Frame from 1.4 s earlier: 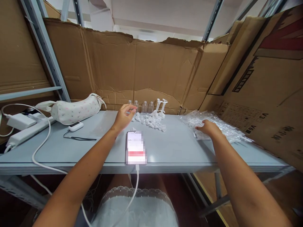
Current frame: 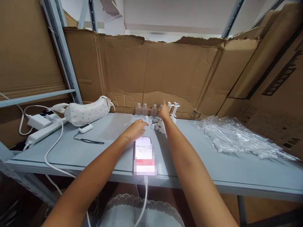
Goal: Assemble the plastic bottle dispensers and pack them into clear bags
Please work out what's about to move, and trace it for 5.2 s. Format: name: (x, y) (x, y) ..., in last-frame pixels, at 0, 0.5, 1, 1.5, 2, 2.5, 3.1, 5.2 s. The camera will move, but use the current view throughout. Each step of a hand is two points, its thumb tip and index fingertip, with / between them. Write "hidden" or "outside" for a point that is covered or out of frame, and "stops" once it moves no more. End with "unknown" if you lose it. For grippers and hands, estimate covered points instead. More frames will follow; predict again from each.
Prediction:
clear graduated dispenser bottle: (160, 110) (154, 109) (150, 107) (151, 121) (152, 119) (154, 122) (154, 125) (154, 127)
white nozzle tip: hidden hidden (141, 115) (142, 118) (143, 119) (144, 119) (145, 123) (144, 123)
left hand: (143, 130)/(149, 127) (142, 130)/(149, 131) (141, 116)/(144, 114) (145, 119)/(146, 116) (145, 117)/(145, 118) (148, 121)/(148, 117) (149, 116)/(146, 128) (149, 121)/(141, 126)
right hand: (159, 111)/(164, 102) (151, 113)/(155, 108) (147, 109)/(151, 105) (149, 124)/(148, 113) (152, 121)/(152, 112) (158, 114)/(158, 112) (160, 118)/(160, 122) unknown

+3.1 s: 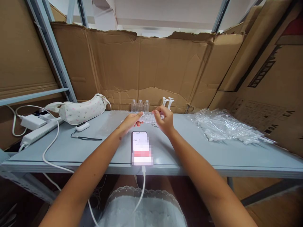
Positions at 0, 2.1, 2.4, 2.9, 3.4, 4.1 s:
left hand: (144, 111)/(143, 122) (144, 115)/(137, 121) (138, 108)/(136, 120) (139, 109)/(135, 120) (136, 110)/(131, 119) (137, 112)/(131, 121)

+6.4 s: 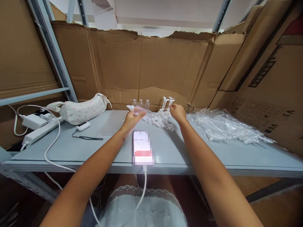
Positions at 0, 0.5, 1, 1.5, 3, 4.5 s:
white nozzle tip: (130, 108) (134, 109) (130, 109) (123, 108) (130, 114) (122, 108)
white plunger with cap: (170, 104) (175, 106) (177, 98) (156, 106) (160, 111) (153, 113)
left hand: (146, 112)/(142, 110) (149, 115)/(144, 113) (146, 111)/(141, 110) (140, 106)/(136, 107) (148, 113)/(147, 109) (138, 106)/(136, 106)
right hand: (170, 107)/(168, 108) (172, 115)/(171, 113) (172, 98)/(173, 97) (157, 104)/(157, 104) unknown

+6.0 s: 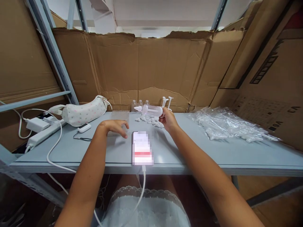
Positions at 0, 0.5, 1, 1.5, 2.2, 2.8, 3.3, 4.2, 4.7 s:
clear graduated dispenser bottle: (151, 110) (151, 111) (161, 101) (157, 105) (150, 111) (149, 115) (142, 127) (130, 142) (122, 157)
white nozzle tip: (138, 108) (138, 109) (152, 93) (144, 101) (136, 115) (135, 119) (131, 138) (123, 154) (112, 175)
white plunger with cap: (161, 112) (161, 111) (169, 108) (166, 108) (163, 108) (161, 111) (154, 116) (139, 126) (130, 139)
clear plastic bag: (118, 122) (121, 117) (117, 102) (115, 121) (127, 147) (118, 152) (120, 151) (116, 155) (117, 161)
left hand: (125, 135)/(127, 129) (119, 110)/(122, 111) (87, 102)/(85, 99) (121, 106)/(120, 106) (130, 113)/(128, 112) (134, 115)/(131, 115) (141, 121)/(139, 119) (139, 118)/(137, 116) (134, 115)/(130, 117)
right hand: (160, 110)/(163, 113) (160, 109)/(164, 112) (170, 103)/(170, 108) (167, 103)/(169, 109) (162, 104)/(166, 109) (158, 107)/(163, 110) (148, 114)/(152, 116) (138, 126)/(142, 119) (137, 129)/(133, 133)

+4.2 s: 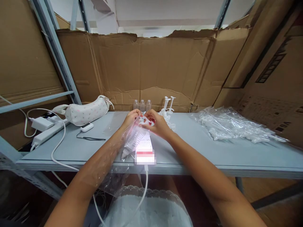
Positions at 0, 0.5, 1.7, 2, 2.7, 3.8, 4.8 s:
clear graduated dispenser bottle: (133, 141) (124, 156) (150, 137) (165, 124) (184, 107) (179, 109) (163, 126)
white nozzle tip: (125, 153) (115, 174) hidden hidden hidden hidden hidden
white plunger with cap: (142, 126) (132, 139) (147, 118) (156, 109) (185, 88) (178, 91) (154, 114)
clear plastic bag: (118, 154) (120, 160) (150, 123) (158, 113) (185, 89) (176, 91) (157, 120)
small white nozzle attachments: hidden hidden hidden hidden (173, 122) (167, 123) (128, 100)
left hand: (141, 118)/(140, 116) (136, 115)/(133, 116) (135, 67)/(137, 79) (115, 77)/(120, 80) (172, 131)/(175, 127) (165, 127)/(166, 123) (131, 89)/(130, 93)
right hand: (141, 126)/(145, 119) (139, 128)/(136, 132) (157, 134)/(133, 127) (171, 116)/(152, 120) (194, 91)/(173, 94) (184, 94)/(169, 98) (159, 117)/(162, 121)

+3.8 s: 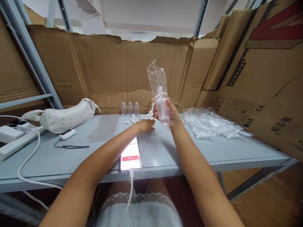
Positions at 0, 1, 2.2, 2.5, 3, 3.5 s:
clear graduated dispenser bottle: (163, 112) (148, 129) (145, 133) (147, 130) (159, 108) (165, 106)
white plunger with cap: (160, 95) (140, 117) (135, 122) (138, 116) (164, 92) (172, 91)
clear plastic bag: (159, 95) (142, 123) (140, 130) (140, 123) (160, 97) (167, 95)
small white nozzle attachments: (153, 125) (112, 104) (119, 110) (153, 145) (151, 119) (156, 114)
left hand: (152, 129)/(153, 125) (115, 92)/(114, 97) (121, 102)/(122, 105) (104, 94)/(106, 96) (144, 128)/(145, 124) (168, 144)/(163, 131)
right hand: (166, 97)/(154, 101) (144, 120)/(148, 123) (140, 128)/(144, 130) (141, 122)/(146, 124) (163, 97)/(159, 100) (170, 95)/(166, 97)

